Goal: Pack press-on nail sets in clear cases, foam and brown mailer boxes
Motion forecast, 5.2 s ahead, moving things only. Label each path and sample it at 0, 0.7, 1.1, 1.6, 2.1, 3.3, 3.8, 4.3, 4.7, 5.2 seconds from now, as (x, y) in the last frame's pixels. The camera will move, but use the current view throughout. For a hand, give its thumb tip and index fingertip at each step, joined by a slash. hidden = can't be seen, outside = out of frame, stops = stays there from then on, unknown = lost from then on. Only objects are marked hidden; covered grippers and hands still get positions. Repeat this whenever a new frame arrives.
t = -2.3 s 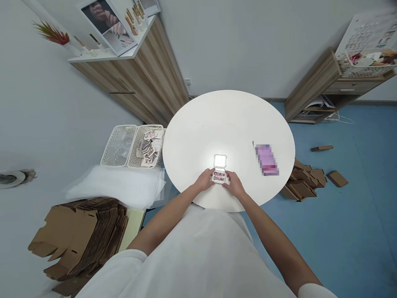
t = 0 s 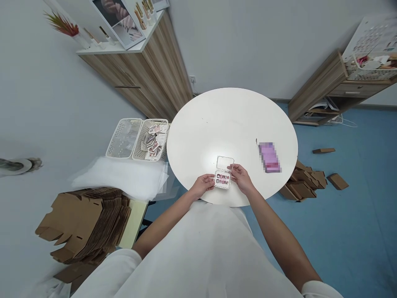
press-on nail set on white card: (223, 179) (223, 176) (224, 175) (224, 176) (217, 177) (177, 153) (176, 148) stops
clear plastic hinged case: (223, 173) (223, 176) (224, 175) (224, 176) (217, 177) (177, 153) (176, 148) stops
white foam wrap sheet: hidden hidden hidden hidden hidden hidden hidden (118, 175) (113, 180) (109, 191)
left hand: (216, 182)/(215, 177) (217, 180)/(215, 177) (219, 181)/(217, 176) (218, 182)/(216, 175) (211, 183)/(211, 176) (175, 161)/(172, 156) (168, 174)/(169, 168) (154, 195)/(151, 190) (143, 207)/(141, 204) (139, 201)/(148, 197)
right hand: (232, 170)/(231, 167) (232, 174)/(231, 168) (230, 180)/(232, 176) (230, 180)/(233, 177) (221, 181)/(225, 177) (176, 159)/(185, 154) (171, 172)/(174, 169) (155, 176)/(154, 170) (138, 183)/(134, 180) (141, 186)/(134, 185)

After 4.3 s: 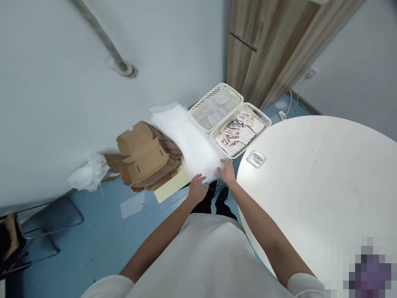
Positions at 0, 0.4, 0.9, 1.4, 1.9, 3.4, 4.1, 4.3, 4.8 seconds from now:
press-on nail set on white card: (256, 159) (256, 159) (256, 159) (256, 159) (256, 159) (256, 159) (273, 189) (279, 199) (293, 235)
clear plastic hinged case: (256, 159) (256, 159) (256, 159) (256, 159) (256, 159) (256, 159) (269, 176) (283, 201) (305, 248)
white foam wrap sheet: (191, 141) (189, 148) (188, 164) (253, 227) (305, 250) (300, 202) stops
left hand: (207, 185)/(206, 177) (194, 190)/(194, 184) (199, 188)/(203, 183) (236, 204)/(239, 185) (268, 213)/(279, 199) (251, 171)/(250, 158) (255, 179)/(258, 170) (267, 199)/(270, 193) (287, 236)/(286, 231)
right hand: (218, 169)/(220, 160) (209, 171)/(206, 164) (224, 195)/(217, 185) (266, 269)/(273, 256) (286, 273)/(291, 263) (265, 192)/(270, 183) (264, 191)/(270, 183) (277, 217)/(282, 209) (289, 254)/(290, 241)

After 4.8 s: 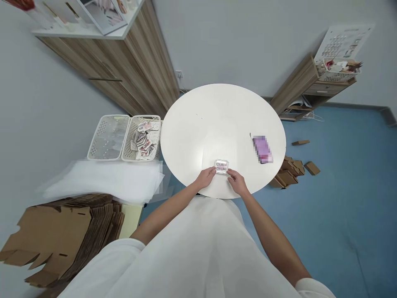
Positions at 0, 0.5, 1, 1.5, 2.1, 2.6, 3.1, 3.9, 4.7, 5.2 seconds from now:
white foam wrap sheet: (220, 160) (212, 160) (213, 162) (213, 157) (216, 159) (216, 162) (215, 164) (215, 168) (210, 163) (215, 164)
left hand: (215, 171)/(217, 168) (212, 187)/(212, 179) (208, 182)/(210, 182) (209, 172)/(207, 173) (216, 181)/(218, 174) (217, 178)/(216, 176) (213, 171)/(213, 169) (217, 182)/(218, 170) (205, 165)/(204, 164) (218, 178)/(222, 166)
right hand: (229, 179)/(226, 172) (225, 188)/(224, 184) (228, 187)/(229, 182) (232, 174)/(232, 173) (225, 180)/(224, 174) (225, 179)/(227, 177) (226, 167)/(226, 168) (224, 180)/(221, 173) (229, 162)/(229, 157) (231, 165)/(238, 161)

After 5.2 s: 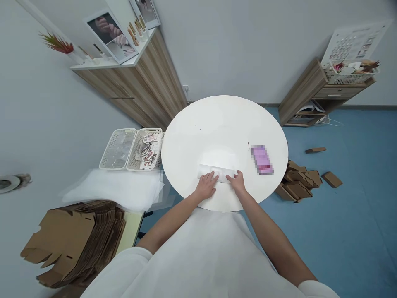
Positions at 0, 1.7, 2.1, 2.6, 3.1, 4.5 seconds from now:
white foam wrap sheet: (218, 173) (209, 177) (214, 175) stops
right hand: (227, 176)/(236, 171) (217, 189)/(215, 179) (217, 188)/(215, 179) (219, 183)/(218, 178) (218, 193)/(214, 180) (221, 181)/(222, 178)

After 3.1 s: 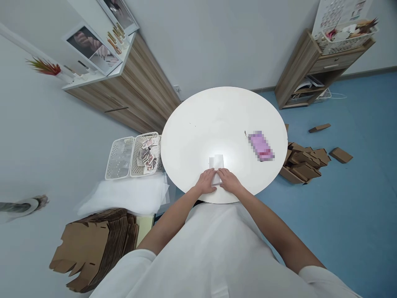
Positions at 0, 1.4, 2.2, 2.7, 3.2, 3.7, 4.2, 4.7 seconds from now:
white foam wrap sheet: (216, 169) (216, 170) (174, 157) (168, 153) stops
left hand: (215, 189)/(217, 172) (211, 178)/(208, 171) (173, 166)/(170, 161) (172, 162)/(167, 158) (172, 166)/(167, 160) (157, 204)/(156, 200) (103, 255)/(98, 253) (97, 272)/(92, 272)
right hand: (221, 185)/(216, 174) (222, 174)/(223, 170) (177, 162)/(181, 157) (170, 159)/(173, 152) (172, 161)/(177, 152) (173, 175)/(178, 164) (119, 220)/(115, 213) (101, 222)/(102, 222)

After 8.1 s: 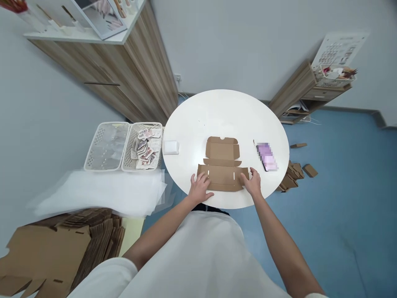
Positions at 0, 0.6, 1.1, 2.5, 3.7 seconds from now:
brown cardboard mailer box: (222, 166) (224, 161) (225, 160) (212, 168) (215, 166)
left hand: (213, 192)/(212, 181) (211, 186)/(216, 177) (215, 183)/(215, 159) (201, 180)/(196, 173) (201, 173)/(200, 175)
right hand: (243, 173)/(251, 166) (238, 156)/(238, 151) (238, 159)/(235, 156) (220, 188)/(219, 169) (225, 190)/(221, 168)

